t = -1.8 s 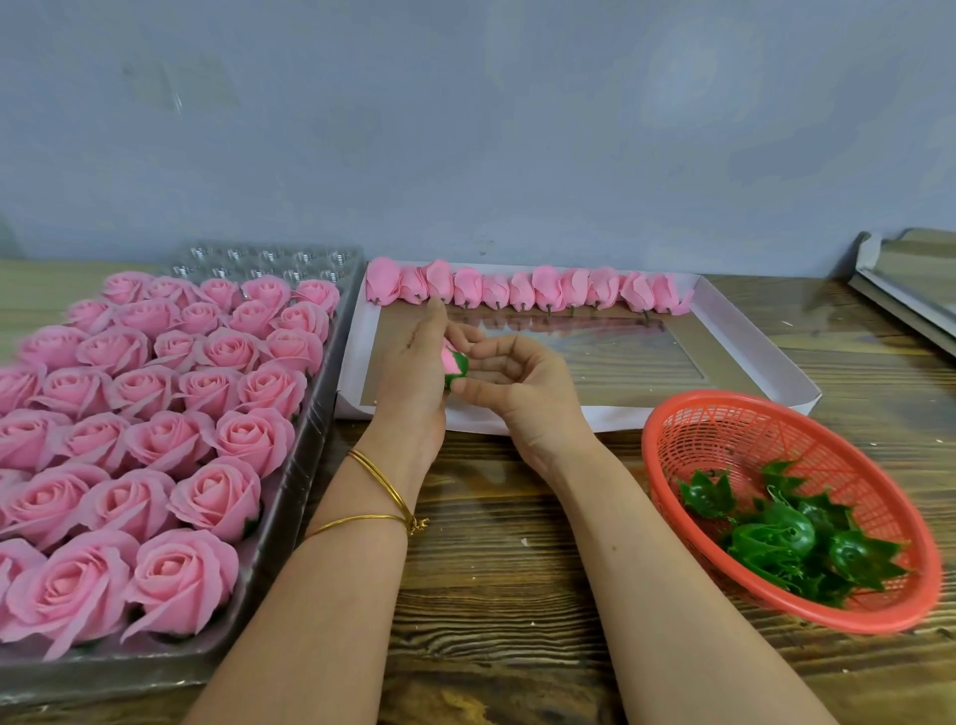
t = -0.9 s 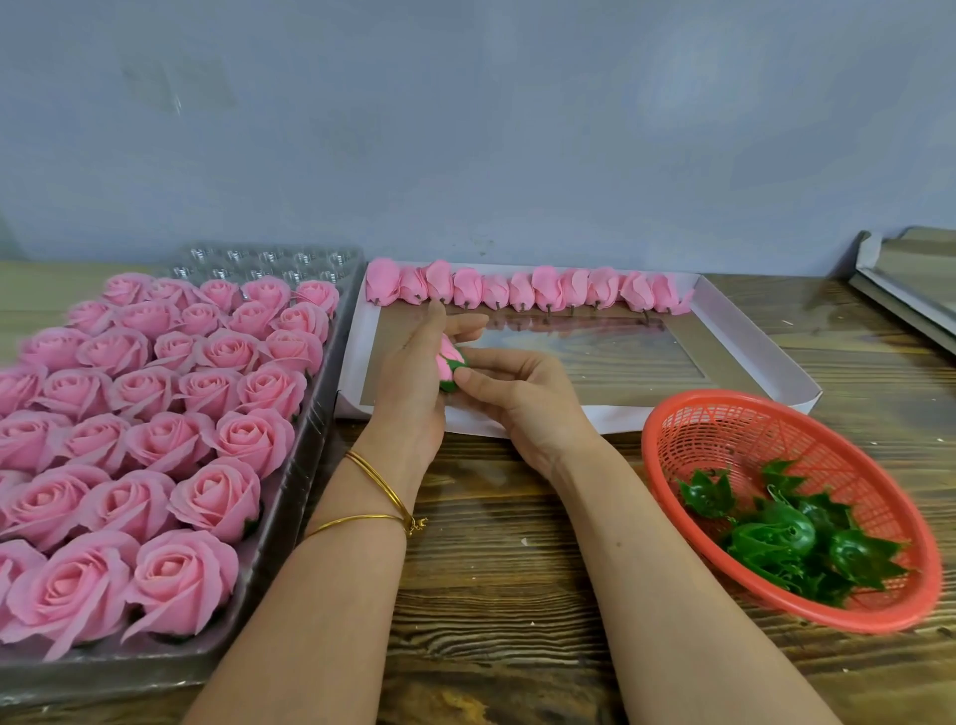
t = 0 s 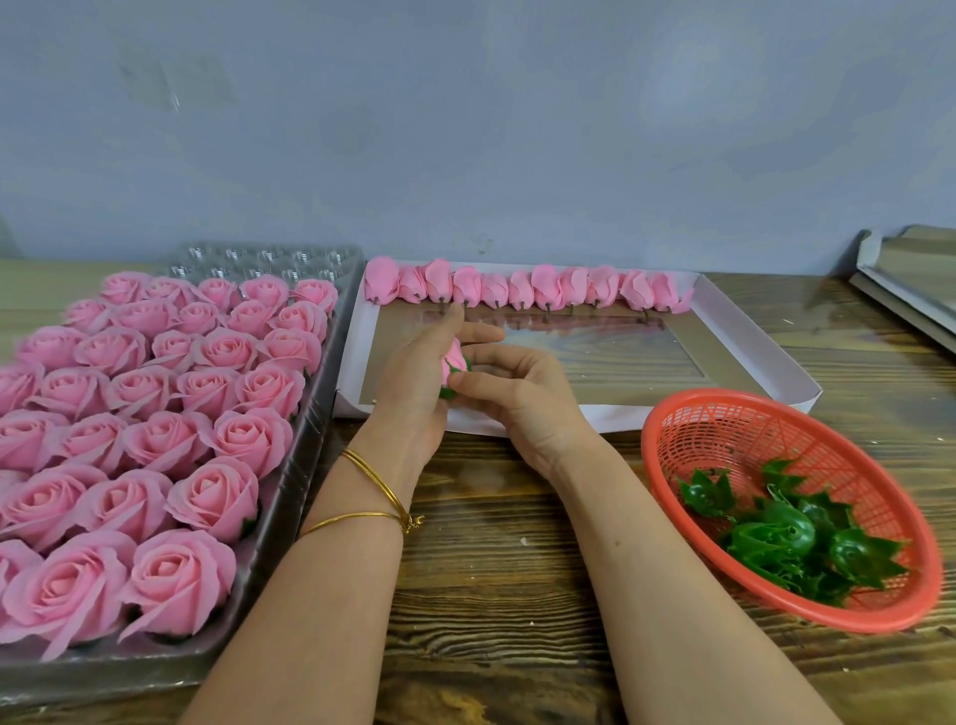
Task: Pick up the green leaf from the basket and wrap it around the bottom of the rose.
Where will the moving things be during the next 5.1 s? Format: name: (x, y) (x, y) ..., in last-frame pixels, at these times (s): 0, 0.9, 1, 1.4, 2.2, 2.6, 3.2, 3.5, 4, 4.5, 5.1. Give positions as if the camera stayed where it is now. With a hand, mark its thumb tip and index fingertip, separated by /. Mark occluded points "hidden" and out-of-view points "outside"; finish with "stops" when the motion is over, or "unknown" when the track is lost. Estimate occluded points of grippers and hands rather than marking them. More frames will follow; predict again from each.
pink rose with green calyx: (453, 366) (448, 335) (446, 337) (441, 336) (477, 350) (487, 367) (495, 356) (489, 355) (486, 355) (491, 360) (487, 374)
left hand: (462, 304)/(501, 341) (512, 328)/(509, 336) (513, 327)/(506, 339) (503, 320)/(500, 338) (511, 335)/(517, 357) (490, 365)/(504, 385) (497, 346)/(506, 366) (497, 340)/(504, 368) (488, 339)/(501, 373) (531, 379)/(530, 366) (519, 384)/(527, 380)
right hand: (451, 386)/(448, 365) (457, 368)/(445, 331) (458, 373)/(446, 335) (455, 376)/(438, 349) (497, 310)/(471, 323) (477, 312)/(469, 371) (452, 338)/(444, 341) (445, 338)/(446, 339) (443, 342)/(448, 372) (514, 291)/(466, 327) (463, 330)/(457, 373)

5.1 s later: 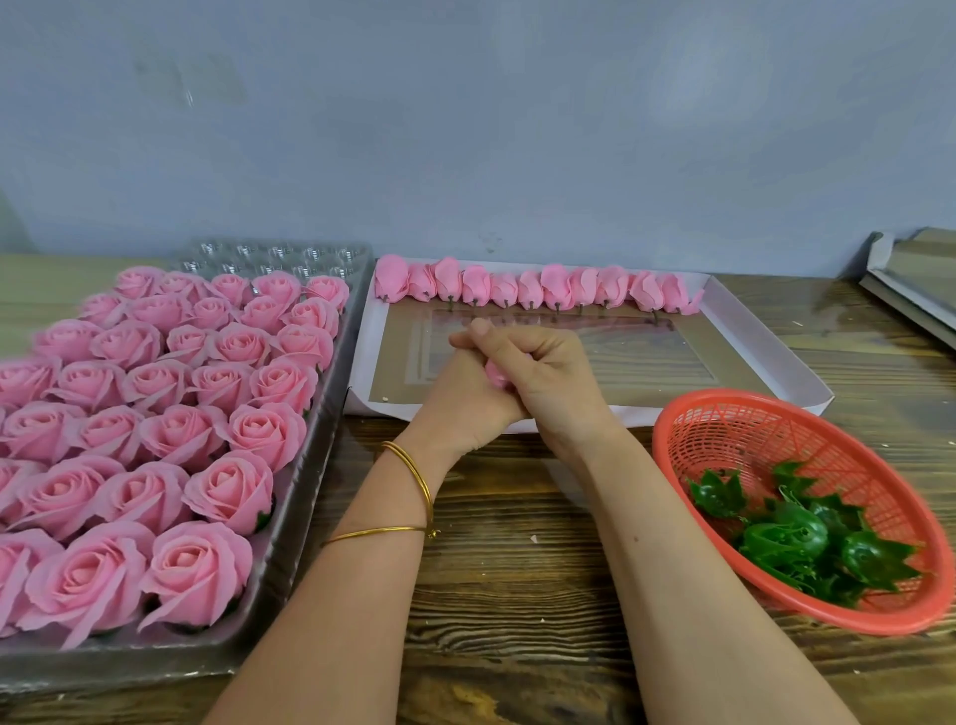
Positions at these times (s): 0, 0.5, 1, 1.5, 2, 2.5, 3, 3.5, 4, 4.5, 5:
pink rose with green calyx: (497, 372) (508, 357) (504, 357) (508, 368) (509, 373) (513, 375) (517, 381) (514, 374) (494, 368) (502, 354) (491, 355)
left hand: (529, 382)/(537, 379) (514, 372)/(532, 378) (519, 383)/(516, 354) (538, 403)/(542, 367) (538, 410)/(541, 366) (536, 415)/(540, 389) (549, 416)/(555, 384) (541, 415)/(544, 380) (513, 372)/(529, 373) (506, 355)/(523, 372) (529, 373)/(532, 369)
right hand: (474, 328)/(468, 370) (459, 353)/(449, 341) (444, 374)/(454, 337) (495, 317)/(489, 348) (488, 341)/(460, 359) (499, 359)/(496, 357) (488, 363)/(488, 357) (501, 343)/(490, 342) (476, 320)/(460, 342) (459, 345)/(446, 341) (482, 328)/(461, 324)

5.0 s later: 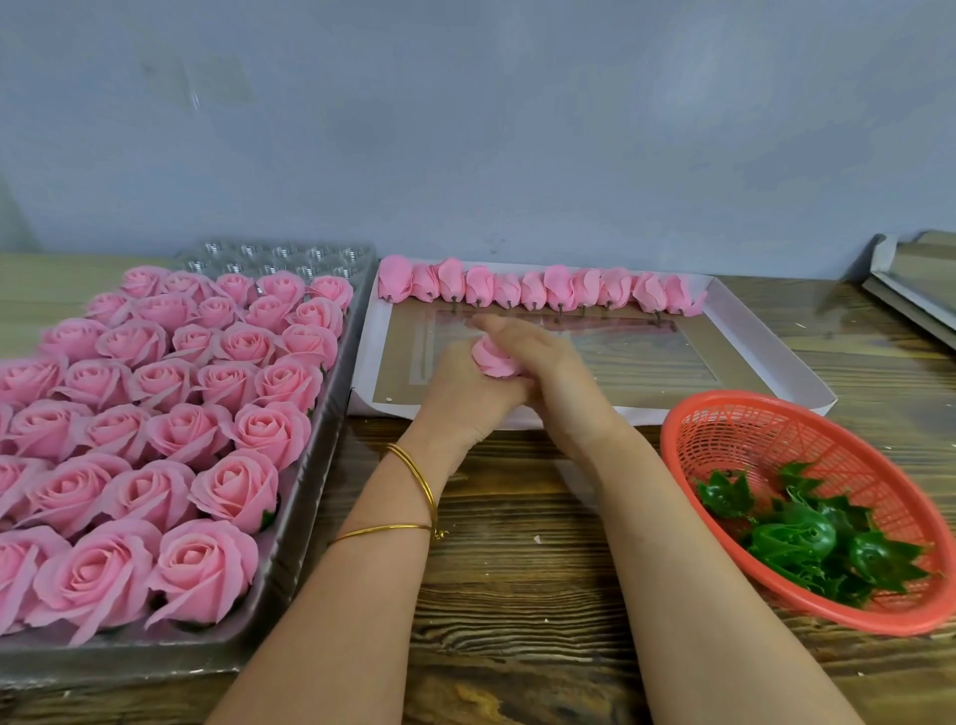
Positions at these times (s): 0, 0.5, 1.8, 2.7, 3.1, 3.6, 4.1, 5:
left hand: (532, 374)/(535, 370) (539, 404)/(547, 364) (532, 389)/(535, 373) (541, 391)/(541, 352) (520, 372)/(531, 364) (537, 382)/(536, 364) (513, 360)/(522, 376) (504, 344)/(512, 367)
right hand: (487, 328)/(465, 325) (495, 309)/(464, 346) (491, 344)/(457, 327) (487, 325)/(463, 343) (458, 363)/(460, 348) (495, 314)/(471, 331) (472, 318)/(450, 347) (454, 341)/(455, 358)

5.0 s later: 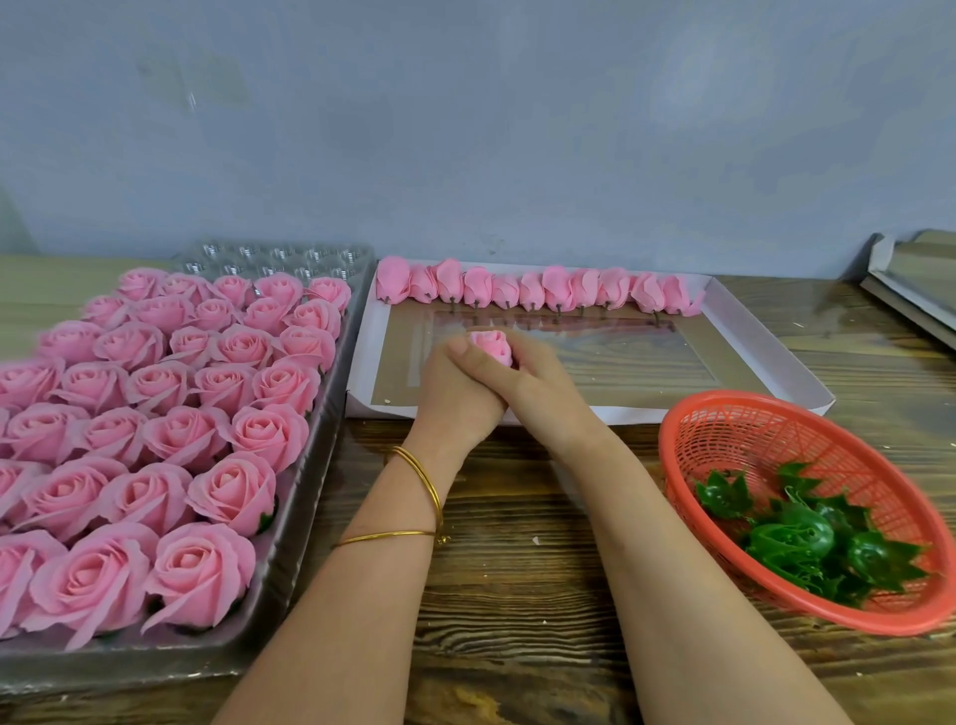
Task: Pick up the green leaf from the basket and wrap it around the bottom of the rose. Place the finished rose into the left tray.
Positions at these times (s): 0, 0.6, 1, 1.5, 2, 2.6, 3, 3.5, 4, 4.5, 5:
pink rose with green calyx: (491, 348) (452, 331) (452, 331) (461, 328) (465, 327) (468, 333) (460, 340) hidden hidden hidden hidden
left hand: (503, 345)/(510, 368) (503, 337)/(498, 324) (510, 331)/(496, 331) (520, 327)/(509, 333) (517, 322)/(504, 324) (509, 307)/(471, 279) (487, 307)/(497, 302) (475, 323)/(484, 332) (479, 333)/(485, 341) (468, 268)/(477, 292) (395, 162)/(385, 174)
right hand: (452, 342)/(453, 359) (495, 329)/(457, 340) (472, 373)/(450, 355) (473, 366)/(454, 354) (470, 366)/(447, 346) (475, 363)/(458, 344) (467, 373)/(452, 350) (473, 374)/(469, 350) (474, 379)/(479, 343) (472, 377)/(486, 323) (477, 373)/(486, 323)

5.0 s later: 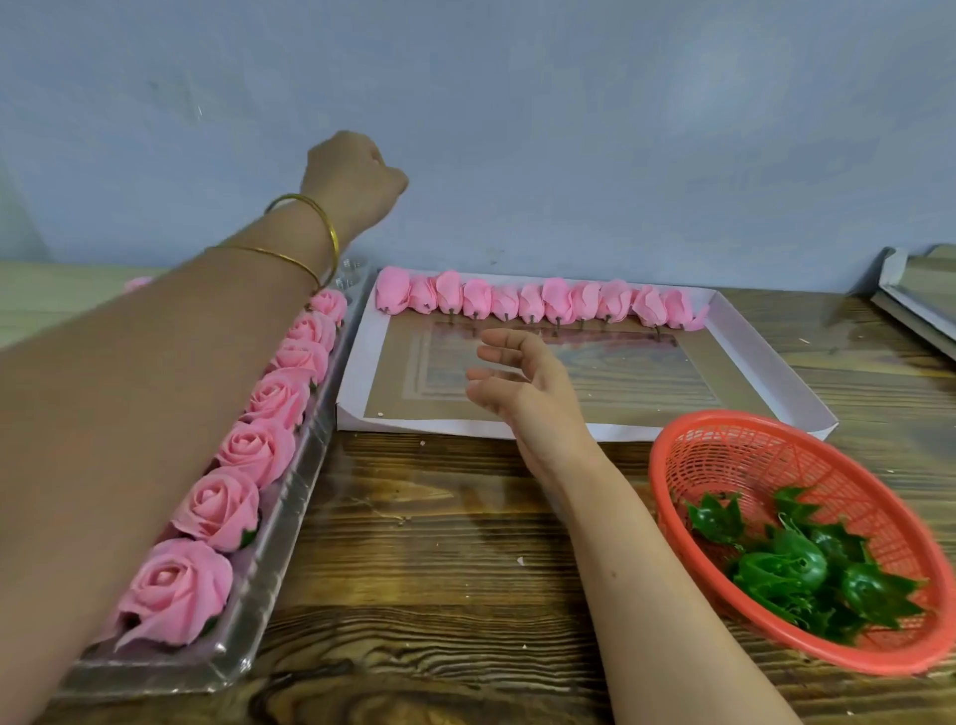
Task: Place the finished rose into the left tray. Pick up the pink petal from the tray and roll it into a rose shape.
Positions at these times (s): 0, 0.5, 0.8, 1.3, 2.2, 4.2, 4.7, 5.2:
pink rosebud with loose petals: (684, 311) (684, 311) (684, 311) (684, 311) (684, 311) hidden hidden (683, 124)
left hand: (392, 177)/(383, 188) (341, 270)/(325, 289) (345, 287)/(342, 298) (385, 288)/(351, 280) (473, 246)/(476, 245) (454, 335)/(463, 333) stops
right hand: (468, 389)/(478, 338) (466, 388)/(474, 337) (466, 390)/(467, 345) (464, 389)/(465, 348) (525, 336)/(536, 304) unknown

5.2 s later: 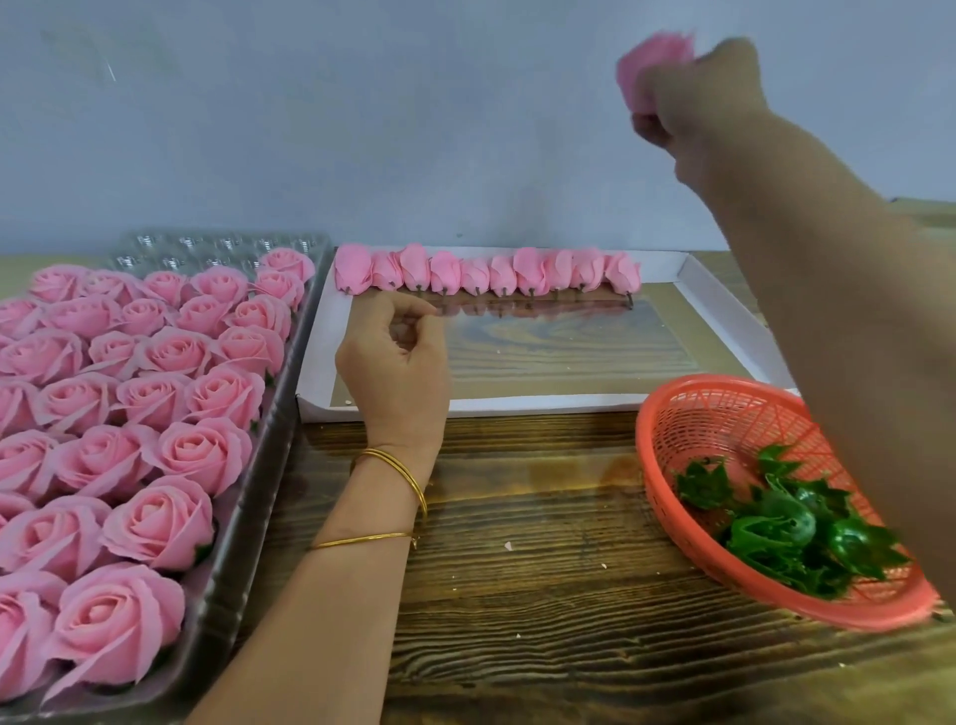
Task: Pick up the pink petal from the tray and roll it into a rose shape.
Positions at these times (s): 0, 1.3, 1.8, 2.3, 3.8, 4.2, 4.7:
pink rosebud with loose petals: (654, 72) (451, 315) (444, 323) (443, 324) (443, 317) (472, 344) (453, 328)
left hand: (421, 308)/(432, 306) (505, 320)/(505, 318) (499, 317)/(487, 318) (500, 318)/(489, 310) (490, 318)/(471, 319) (520, 366)/(520, 356) (500, 318)/(497, 343)
right hand: (640, 78)/(645, 74) (445, 347)/(454, 322) (450, 347)/(444, 334) (436, 379)/(454, 331) (479, 352)/(486, 362) (476, 312)/(495, 341) (493, 349)/(484, 336)

